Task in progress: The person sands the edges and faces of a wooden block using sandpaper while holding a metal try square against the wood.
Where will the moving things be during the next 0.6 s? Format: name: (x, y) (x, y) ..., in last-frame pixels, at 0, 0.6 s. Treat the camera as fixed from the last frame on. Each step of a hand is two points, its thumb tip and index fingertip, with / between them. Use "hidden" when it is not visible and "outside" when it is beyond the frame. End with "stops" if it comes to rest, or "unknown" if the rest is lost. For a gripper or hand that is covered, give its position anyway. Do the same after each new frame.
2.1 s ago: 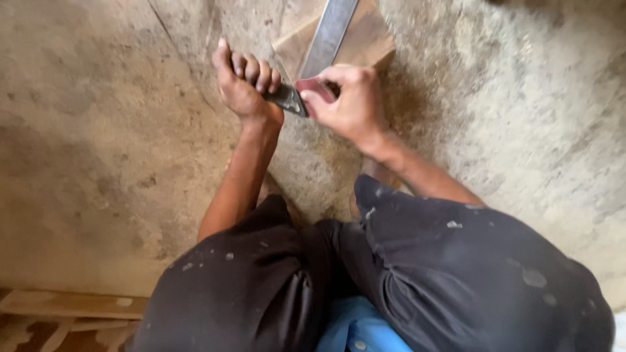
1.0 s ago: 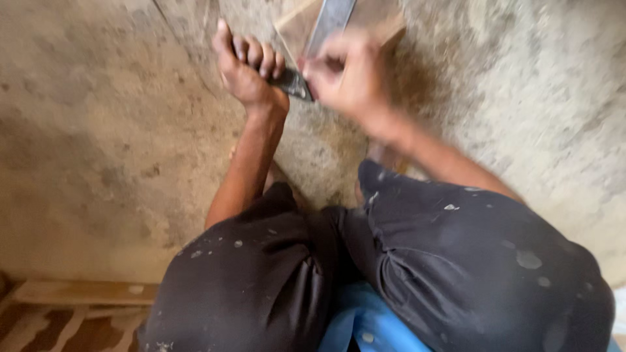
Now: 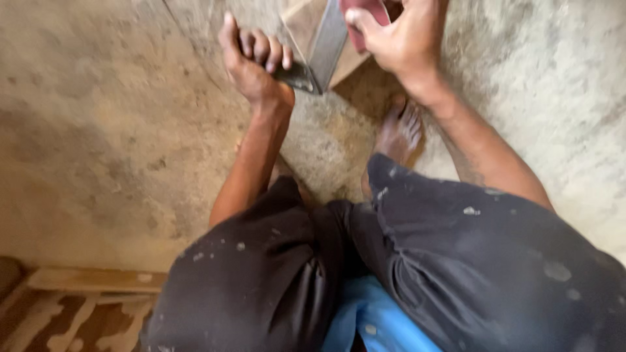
folded red sandpaper: (364, 20) (349, 38)
left hand: (223, 24)/(244, 56) (218, 11)/(242, 48)
right hand: (346, 21)/(348, 36) (340, 47)/(345, 56)

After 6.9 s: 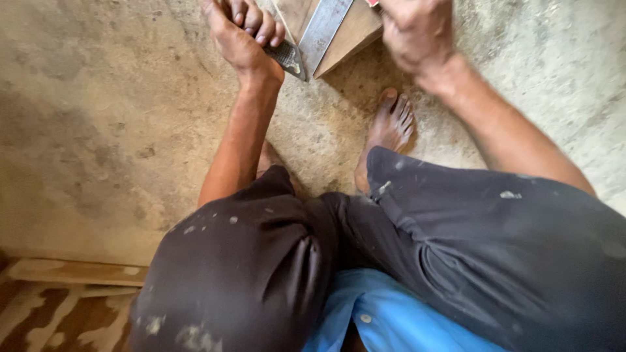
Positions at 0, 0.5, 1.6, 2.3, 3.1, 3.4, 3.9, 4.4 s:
metal try square with dark handle: (324, 26) (327, 21) (325, 19) (321, 31) (321, 11) (326, 8) (328, 13) (324, 18)
folded red sandpaper: hidden (331, 43) (323, 42) outside (319, 30) (325, 33) (319, 33) (324, 44)
left hand: outside/(236, 21) outside/(235, 30) outside/(235, 29) outside/(234, 28) outside/(232, 26) outside/(232, 27) (225, 1)/(246, 36) (224, 2)/(244, 36)

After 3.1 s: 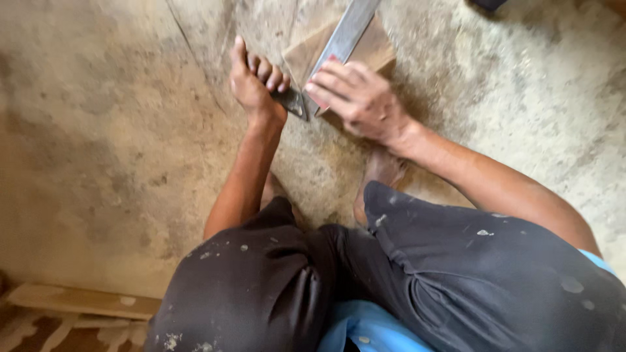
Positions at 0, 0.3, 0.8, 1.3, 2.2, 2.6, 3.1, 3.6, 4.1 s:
metal try square with dark handle: (329, 61) (333, 58) (334, 63) (331, 67) (329, 69) (324, 69) (317, 77) stops
folded red sandpaper: (327, 78) (332, 80) (326, 83) (331, 91) (332, 89) (346, 59) (329, 70) (325, 72) (346, 50)
left hand: (233, 40)/(249, 73) (232, 42)/(249, 73) (245, 52)/(261, 81) (243, 53)/(260, 81) (244, 49)/(261, 78) (235, 41)/(255, 76) (231, 45)/(248, 74) stops
right hand: (334, 79)/(317, 73) (332, 90)/(317, 75) (325, 115)/(314, 85) (336, 119)/(323, 89) (345, 100)/(320, 102) (344, 81)/(338, 74) (324, 90)/(325, 85) (305, 94)/(311, 92) (310, 78)/(312, 78)

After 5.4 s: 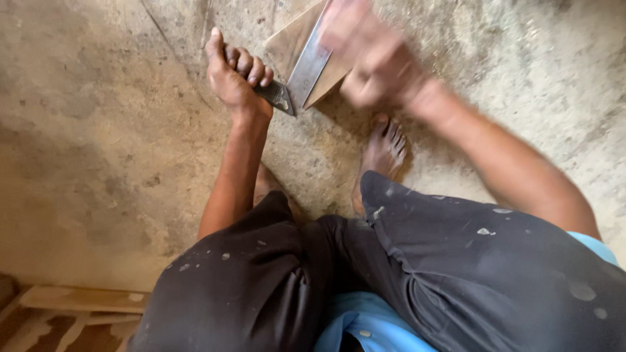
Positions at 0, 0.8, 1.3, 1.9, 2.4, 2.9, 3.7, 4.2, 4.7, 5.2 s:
metal try square with dark handle: (312, 61) (315, 59) (312, 66) (311, 62) (311, 71) stops
folded red sandpaper: (335, 22) (343, 9) (318, 49) (309, 72) (336, 60) (354, 43) (316, 85) (315, 77) (314, 69) (324, 52)
left hand: (209, 34)/(228, 67) (208, 38)/(229, 73) (211, 34)/(230, 70) (207, 38)/(227, 75) (214, 42)/(232, 74) (213, 45)/(231, 77) (213, 43)/(233, 73) (213, 40)/(234, 70) (223, 41)/(235, 68) (215, 41)/(238, 64)
right hand: (350, 68)/(321, 47) (330, 77)/(335, 6) (318, 100)/(305, 52) (325, 104)/(303, 72) (330, 85)/(324, 84) (343, 70)/(334, 62) (322, 92)/(307, 89) unknown

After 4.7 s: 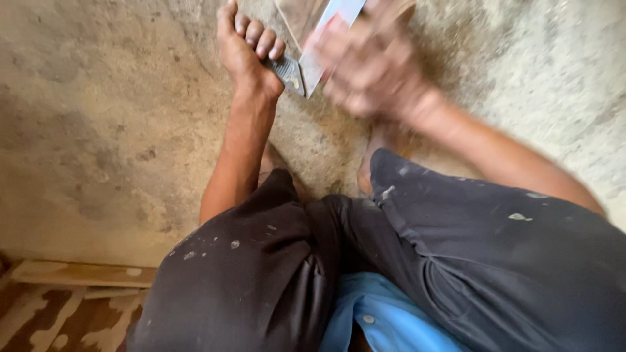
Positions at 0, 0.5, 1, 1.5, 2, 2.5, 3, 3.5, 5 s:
metal try square with dark handle: (321, 44) (321, 43) (317, 45) (323, 35) (324, 34) (327, 40) (330, 31) (315, 47) (330, 42)
folded red sandpaper: (328, 41) (341, 21) (328, 26) (312, 43) (309, 57) (347, 3) (318, 52) outside (338, 46)
left hand: outside/(237, 33) outside/(241, 29) (215, 1)/(241, 32) (227, 2)/(242, 27) (230, 0)/(244, 32) outside/(236, 30) (207, 4)/(225, 48) (214, 7)/(218, 53) (211, 50)/(228, 35)
right hand: (328, 81)/(329, 41) (334, 51)/(328, 54) (321, 60)/(315, 63) (325, 73)/(310, 69) (308, 76)/(302, 75) (346, 23)/(335, 9) (315, 119)/(303, 58) (343, 68)/outside (335, 62)/(321, 52)

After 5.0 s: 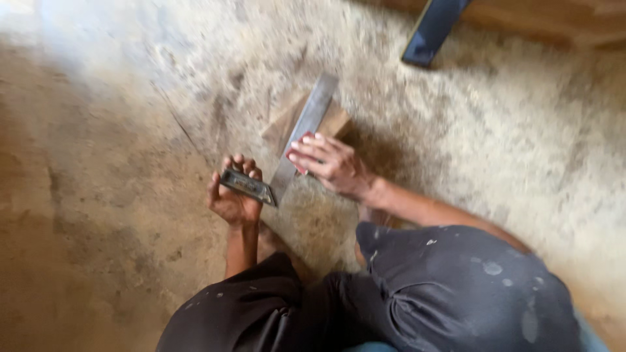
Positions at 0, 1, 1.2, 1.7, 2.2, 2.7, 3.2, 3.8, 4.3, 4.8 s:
metal try square with dark handle: (295, 152) (291, 160) (285, 166) (286, 162) (287, 160) (287, 168) (283, 169) (285, 169) (284, 164) (284, 172)
folded red sandpaper: (302, 153) (309, 135) (293, 162) (316, 106) (282, 170) (306, 122) (295, 156) (318, 128) (300, 131) (293, 150)
left hand: (214, 174)/(225, 163) (226, 157)/(236, 174) (219, 167)/(229, 184) (215, 165)/(224, 185) (214, 164)/(226, 183) (212, 168)/(224, 187) (213, 164)/(225, 184) (223, 158)/(226, 179) (212, 161)/(224, 179) (214, 164)/(227, 184)
right hand: (303, 163)/(290, 159) (306, 151)/(294, 143) (303, 161)/(288, 155) (307, 139)/(287, 140) (295, 176)/(284, 157) (294, 190)/(281, 146) (304, 179)/(289, 152) (325, 126)/(316, 130) (310, 137)/(300, 137) (288, 165)/(278, 163)

